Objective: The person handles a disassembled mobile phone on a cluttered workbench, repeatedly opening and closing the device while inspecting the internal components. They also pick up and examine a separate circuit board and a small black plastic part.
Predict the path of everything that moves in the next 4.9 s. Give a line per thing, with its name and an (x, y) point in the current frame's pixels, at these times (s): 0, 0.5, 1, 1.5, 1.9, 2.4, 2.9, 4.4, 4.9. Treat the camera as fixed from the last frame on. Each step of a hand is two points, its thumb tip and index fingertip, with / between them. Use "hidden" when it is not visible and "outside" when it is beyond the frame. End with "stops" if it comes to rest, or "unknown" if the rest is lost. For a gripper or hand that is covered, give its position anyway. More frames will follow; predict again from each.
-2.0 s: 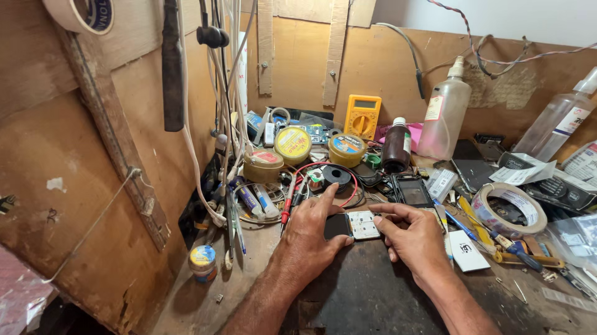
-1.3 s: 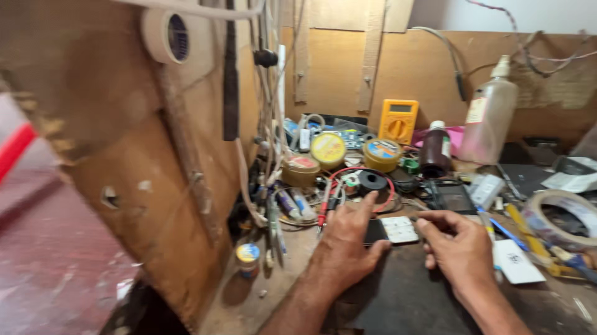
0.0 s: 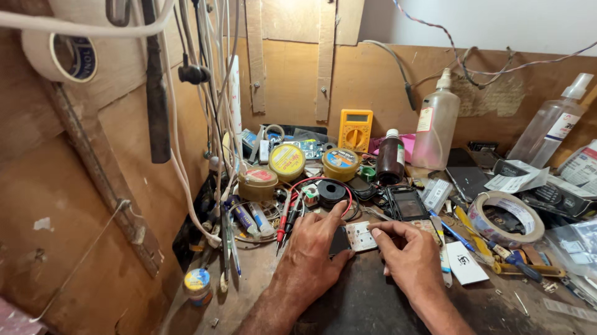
left hand: (347, 257)/(342, 200) (345, 260)/(339, 202) (344, 265)/(343, 204) (344, 264)/(340, 203) (342, 263)/(339, 205) (343, 265)/(340, 205) (344, 264)/(336, 206) (343, 264)/(328, 205) (342, 264)/(330, 206)
right hand: (376, 232)/(372, 230) (378, 234)/(376, 234) (369, 234)/(370, 236) (372, 236)/(370, 237) (375, 236)/(371, 234) (370, 239)/(370, 236) (375, 238)/(369, 231) (374, 240)/(369, 236) (372, 235)/(368, 241)

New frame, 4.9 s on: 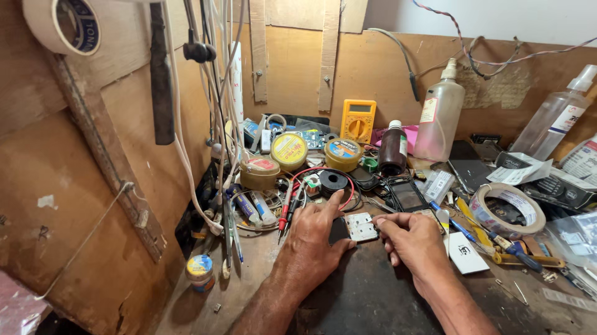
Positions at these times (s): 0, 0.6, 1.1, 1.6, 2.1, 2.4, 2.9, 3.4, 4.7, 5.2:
right hand: (379, 221)/(375, 227) (376, 215)/(374, 222) (372, 221)/(372, 219) (369, 239)/(368, 224) (363, 250)/(360, 221) (361, 249)/(360, 223) (361, 248)/(360, 224) (360, 249)/(359, 224) (379, 218)/(374, 223) (376, 218)/(374, 224)

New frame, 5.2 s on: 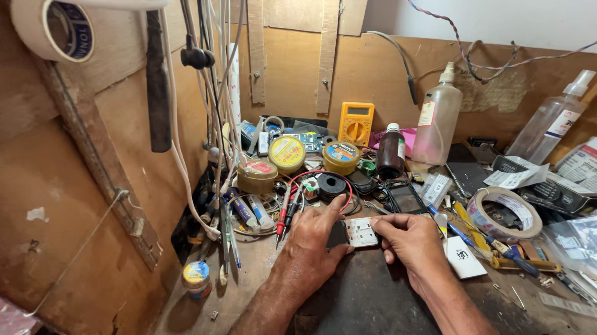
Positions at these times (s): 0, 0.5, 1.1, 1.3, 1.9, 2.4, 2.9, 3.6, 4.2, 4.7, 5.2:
phone circuit board with screen and white keypad: (348, 234) (350, 232) (349, 232) (351, 235) (351, 222) (356, 198) (355, 202) (356, 207) (357, 210) stops
left hand: (348, 252)/(343, 194) (347, 251)/(343, 194) (347, 252)/(343, 194) (349, 252)/(348, 193) (334, 210)/(312, 178) (345, 208)/(346, 203) (352, 214)/(351, 207) (350, 219)/(350, 210) (354, 221)/(355, 216) (362, 215)/(353, 223) (350, 216)/(353, 225)
right hand: (374, 220)/(372, 226) (377, 221)/(373, 227) (379, 221)/(373, 225) (374, 220)/(368, 227) (379, 219)/(376, 222) (382, 214)/(374, 212) (381, 211)/(371, 218) (368, 226)/(362, 223) stops

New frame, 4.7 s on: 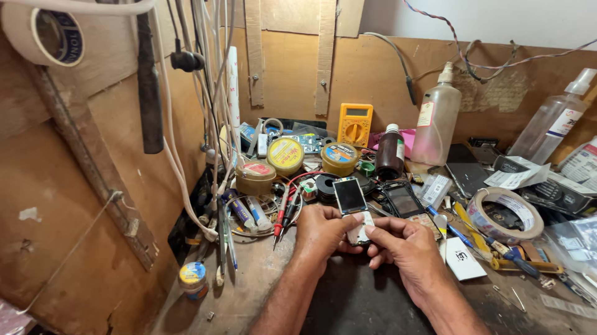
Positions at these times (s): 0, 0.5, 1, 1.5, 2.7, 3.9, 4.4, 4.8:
phone circuit board with screen and white keypad: (354, 212) (354, 213) (357, 212) (358, 211) (341, 237) (338, 230) stops
left hand: (362, 215)/(353, 224) (350, 216)/(353, 225) (342, 212)/(355, 219) (320, 197)/(328, 211) (330, 254)/(341, 210) (337, 245)/(326, 197) stops
right hand: (370, 230)/(363, 226) (369, 228)/(361, 226) (373, 226)/(366, 225) (376, 224)/(368, 223) (365, 225)/(358, 227) (378, 221)/(374, 202) (359, 257)/(355, 223) (387, 234)/(387, 218)

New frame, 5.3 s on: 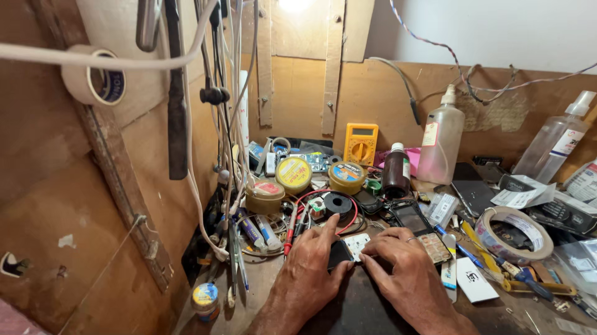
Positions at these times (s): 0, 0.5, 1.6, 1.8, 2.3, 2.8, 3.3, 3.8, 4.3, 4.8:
right hand: (366, 260)/(367, 251) (361, 259)/(365, 252) (364, 263)/(369, 252) (368, 261)/(371, 249) (368, 260)/(373, 249) (363, 263)/(368, 252) (362, 262)/(366, 252) (374, 243)/(371, 224) (358, 246)/(351, 232) (360, 247)/(356, 233)

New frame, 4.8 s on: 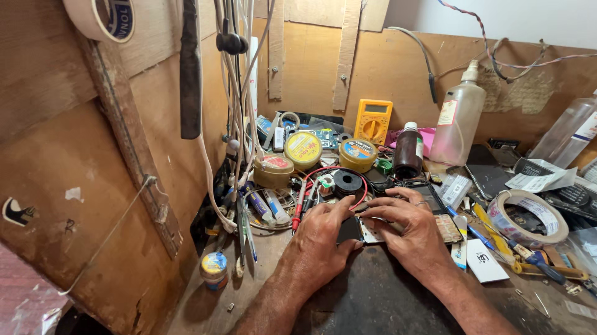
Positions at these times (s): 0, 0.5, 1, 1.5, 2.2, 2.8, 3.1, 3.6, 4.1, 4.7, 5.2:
right hand: (366, 226)/(363, 212) (370, 227)/(367, 216) (362, 221)/(365, 210) (365, 220)/(365, 209) (378, 227)/(375, 215) (385, 227)/(377, 216) (379, 230)/(376, 219) (378, 233)/(376, 223) (378, 234)/(378, 226) (381, 236)/(378, 227) (384, 235)/(379, 225)

